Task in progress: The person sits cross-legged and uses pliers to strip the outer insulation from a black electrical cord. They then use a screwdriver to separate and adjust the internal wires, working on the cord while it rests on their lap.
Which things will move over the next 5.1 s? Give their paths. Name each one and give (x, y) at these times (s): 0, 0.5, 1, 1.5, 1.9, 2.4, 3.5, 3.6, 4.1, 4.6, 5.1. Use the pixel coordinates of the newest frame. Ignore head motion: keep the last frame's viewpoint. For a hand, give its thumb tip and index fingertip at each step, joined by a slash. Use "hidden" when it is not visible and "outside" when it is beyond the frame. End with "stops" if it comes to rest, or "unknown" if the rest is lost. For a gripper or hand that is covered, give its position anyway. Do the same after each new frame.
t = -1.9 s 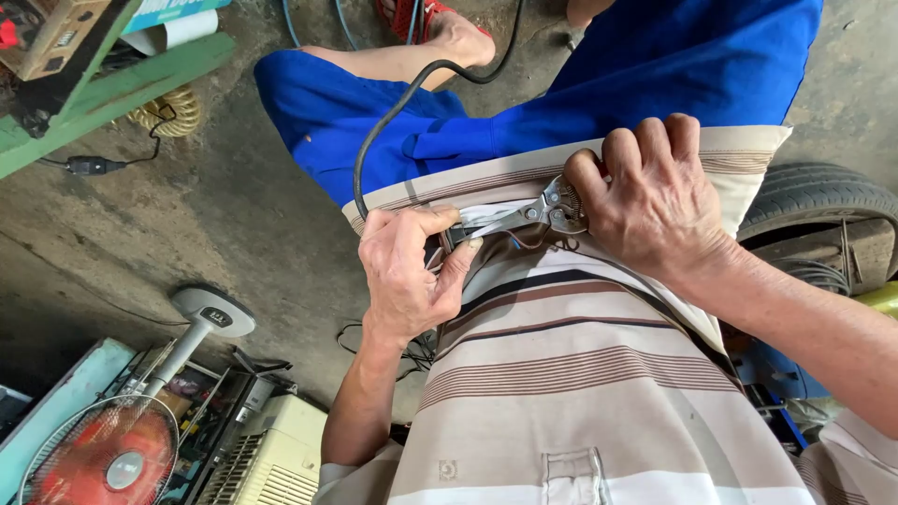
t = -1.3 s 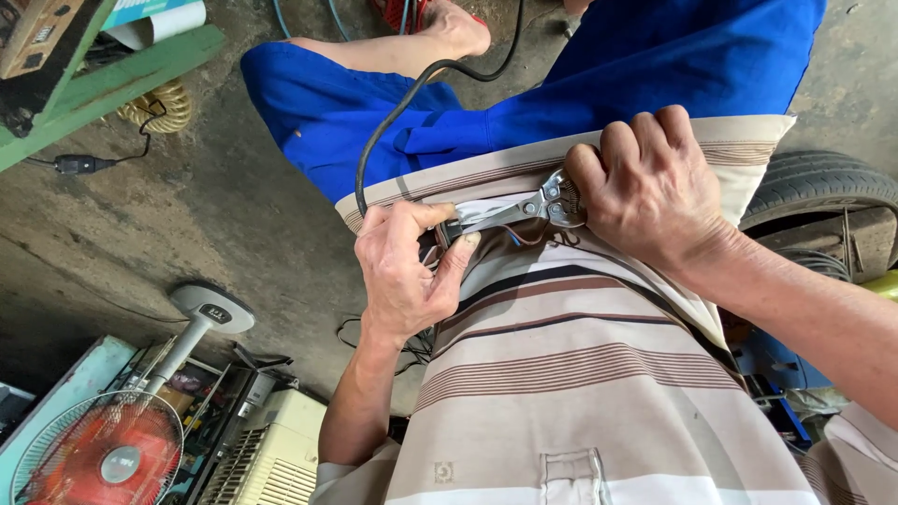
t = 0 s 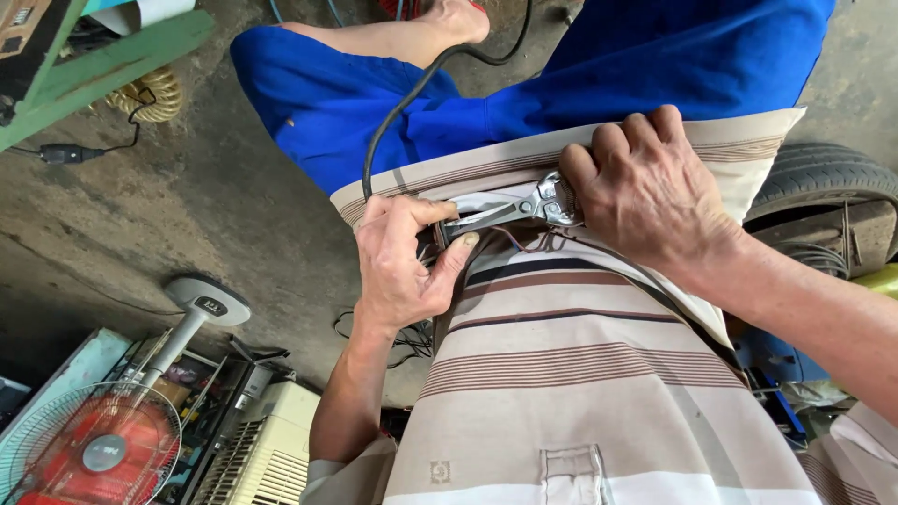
black electrical cord with rubber sleeve: (390, 118) (378, 110) (373, 104) (365, 104) (365, 101) (374, 102) (384, 110) (417, 114) (376, 116) (377, 131) (403, 104)
red-handled steel snips: (547, 205) (547, 199) (545, 199) (541, 196) (540, 193) (539, 195) (537, 166) (540, 153) (579, 52) (565, 26) (544, 28)
left hand: (470, 237)/(446, 214) (470, 237)/(443, 210) (469, 228)/(445, 210) (468, 231)/(443, 211) (462, 220)/(438, 205) (465, 227)/(441, 209) (469, 230)/(430, 190) (465, 236)/(430, 167) (408, 170)/(382, 99) (330, 127)/(385, 119) (364, 130)/(412, 116)
right hand: (579, 162)/(594, 171) (565, 179)/(572, 135) (585, 155)/(595, 159) (578, 157)/(564, 129) (592, 140)/(587, 149) (595, 137)/(579, 133) (563, 141)/(578, 132) (558, 170)/(564, 119) (532, 111)/(536, 116) (514, 65)/(516, 79) (494, 65)/(514, 102)

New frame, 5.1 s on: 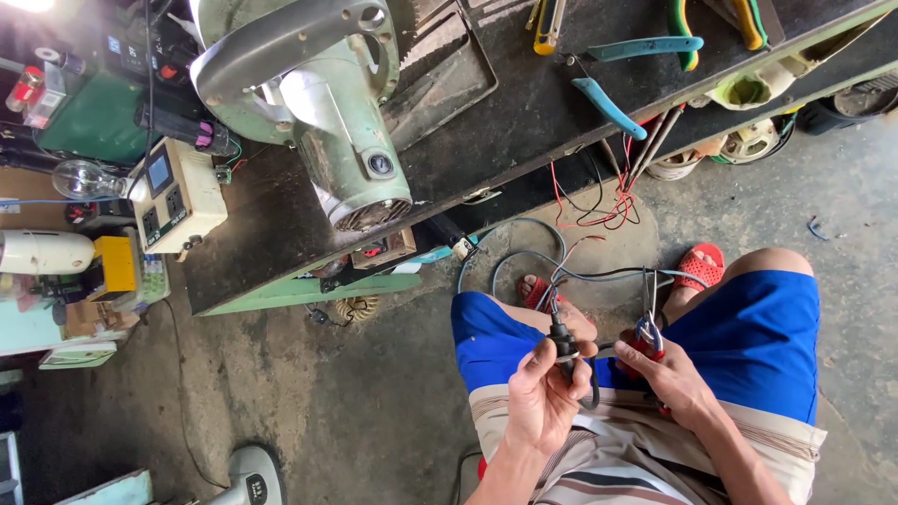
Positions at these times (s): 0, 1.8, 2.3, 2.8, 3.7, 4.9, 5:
black electrical cord with rubber sleeve: (563, 341) (552, 341) (547, 333) (553, 334) (569, 334) (591, 343) (591, 347)
red-handled steel snips: (648, 332) (808, 361) hidden hidden (621, 351) (646, 340) (644, 342)
left hand: (550, 340)/(575, 342) (550, 343)/(556, 339) (547, 338)/(553, 339) (554, 338)/(558, 337) (575, 331)/(569, 328) (588, 364)/(586, 340) (586, 367)/(585, 339)
right hand: (616, 342)/(625, 367) (768, 325)/(746, 342) unknown

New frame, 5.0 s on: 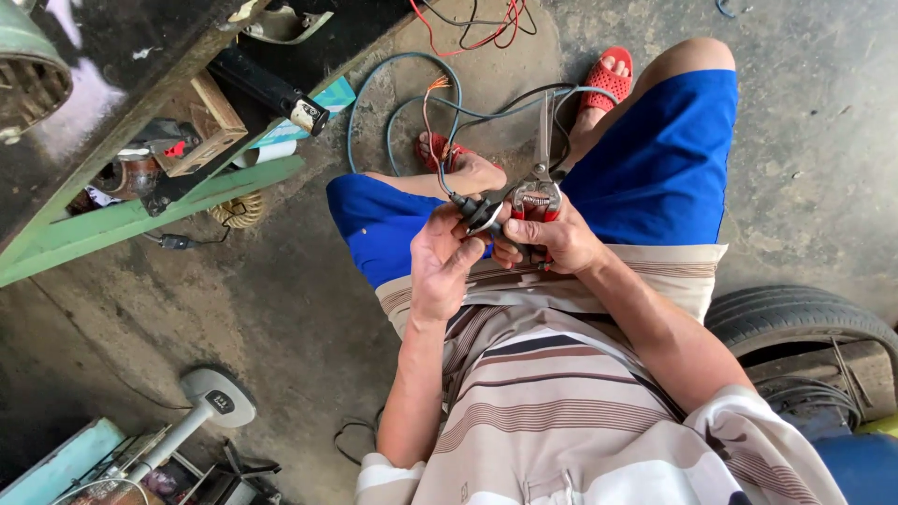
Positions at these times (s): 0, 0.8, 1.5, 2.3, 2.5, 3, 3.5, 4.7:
black electrical cord with rubber sleeve: (480, 215) (476, 226) (453, 213) (462, 221) (466, 223) (444, 217) (448, 226) (408, 227)
left hand: (477, 240)/(472, 206) (477, 248)/(484, 221) (457, 229)/(466, 204) (482, 235)/(464, 205) (477, 231)/(467, 208) (443, 230)/(431, 189) (446, 241)/(434, 206) (374, 245)/(365, 224)
right hand: (502, 230)/(496, 227) (498, 246)/(490, 235) (498, 231)/(501, 235) (501, 217)/(508, 234) (500, 218)/(515, 225) (489, 239)/(492, 247) (487, 237)/(492, 240) (500, 218)/(493, 207)

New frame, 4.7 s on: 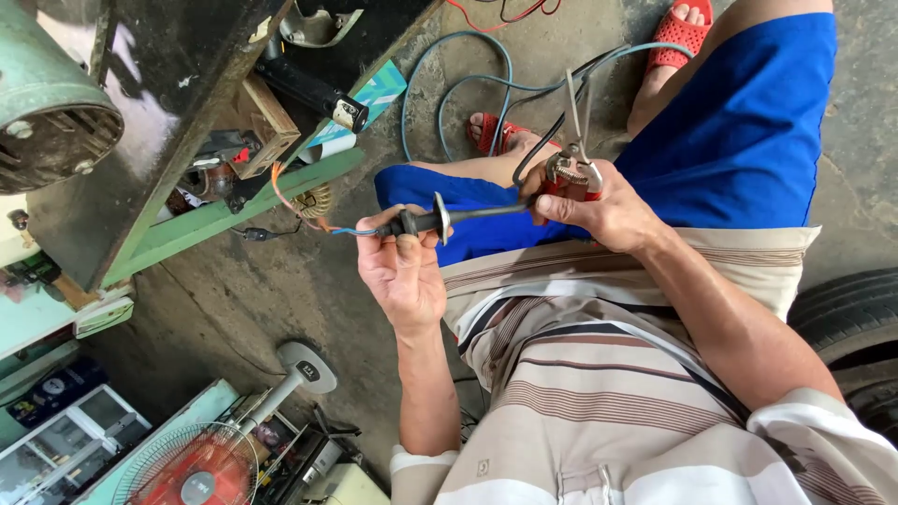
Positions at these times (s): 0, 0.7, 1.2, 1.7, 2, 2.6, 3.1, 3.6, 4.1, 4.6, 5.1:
black electrical cord with rubber sleeve: (438, 219) (456, 212) (454, 214) (449, 214) (450, 218) (460, 228) (474, 212) (469, 229) (473, 239) stops
red-handled steel snips: (574, 168) (573, 162) (570, 164) (569, 181) (568, 183) (562, 184) (560, 196) (682, 281) (609, 294) (602, 293) (595, 291)
left hand: (404, 238)/(396, 217) (439, 236)/(422, 199) (436, 233)/(419, 197) (425, 228)/(424, 196) (429, 233)/(424, 195) (440, 249)/(428, 208) (466, 231)/(465, 194) (542, 293)/(528, 260) (545, 309)/(534, 292) (532, 308)/(526, 298) (532, 310)/(527, 294)
right hand: (535, 204)/(529, 193) (535, 193)/(554, 198) (532, 199)/(550, 195) (531, 212)/(545, 210) (532, 213)/(544, 212) (528, 224)/(541, 228) (537, 231)/(532, 194) (708, 282)/(682, 209) (630, 269)/(610, 237) (646, 254)/(637, 267) (629, 247)/(618, 249)

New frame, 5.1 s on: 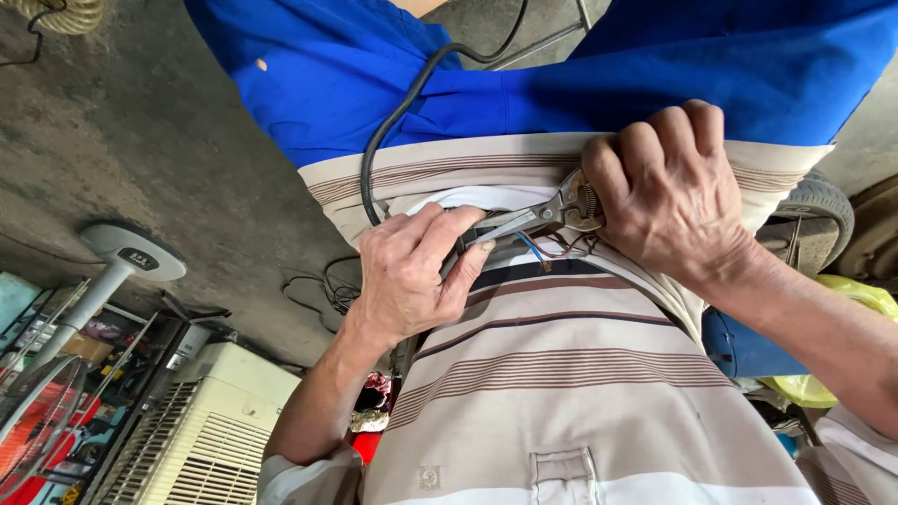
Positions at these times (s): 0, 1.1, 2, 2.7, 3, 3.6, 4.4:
black electrical cord with rubber sleeve: (390, 121) (393, 117) (382, 122) (385, 121) (385, 117) (390, 104) (455, 87)
red-handled steel snips: (565, 208) (561, 196) (569, 194) (566, 193) (589, 169) (594, 184) outside
left hand: (486, 240)/(477, 213) (484, 228)/(475, 207) (482, 227)/(473, 202) (474, 221)/(466, 202) (481, 227)/(451, 168) (480, 243)/(453, 200) (421, 261)/(389, 163)
right hand: (625, 149)/(608, 150) (620, 139)/(603, 142) (616, 142)/(619, 154) (633, 145)/(625, 173) (616, 157)/(620, 130) (587, 187)/(607, 103) (812, 72)/outside

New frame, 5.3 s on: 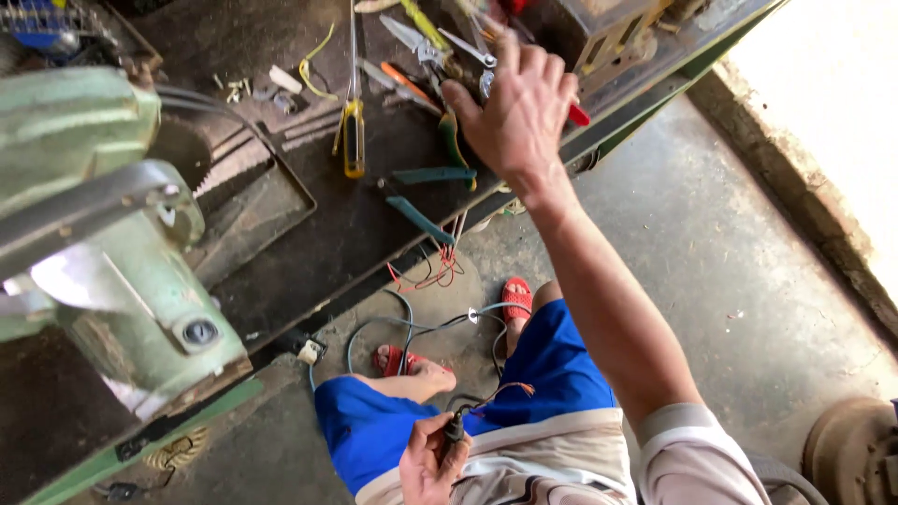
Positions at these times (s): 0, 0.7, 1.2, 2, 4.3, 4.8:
black electrical cord with rubber sleeve: (455, 425) (462, 367) (449, 335) (557, 32) (588, 120) (631, 1)
left hand: (461, 444)/(448, 417) (465, 381)/(463, 373) (453, 347)/(444, 357) (585, 10)/(550, 39) (643, 103)/(603, 101) outside
right hand: (446, 90)/(503, 38) outside/(687, 23) (573, 299)/(571, 313) outside outside outside

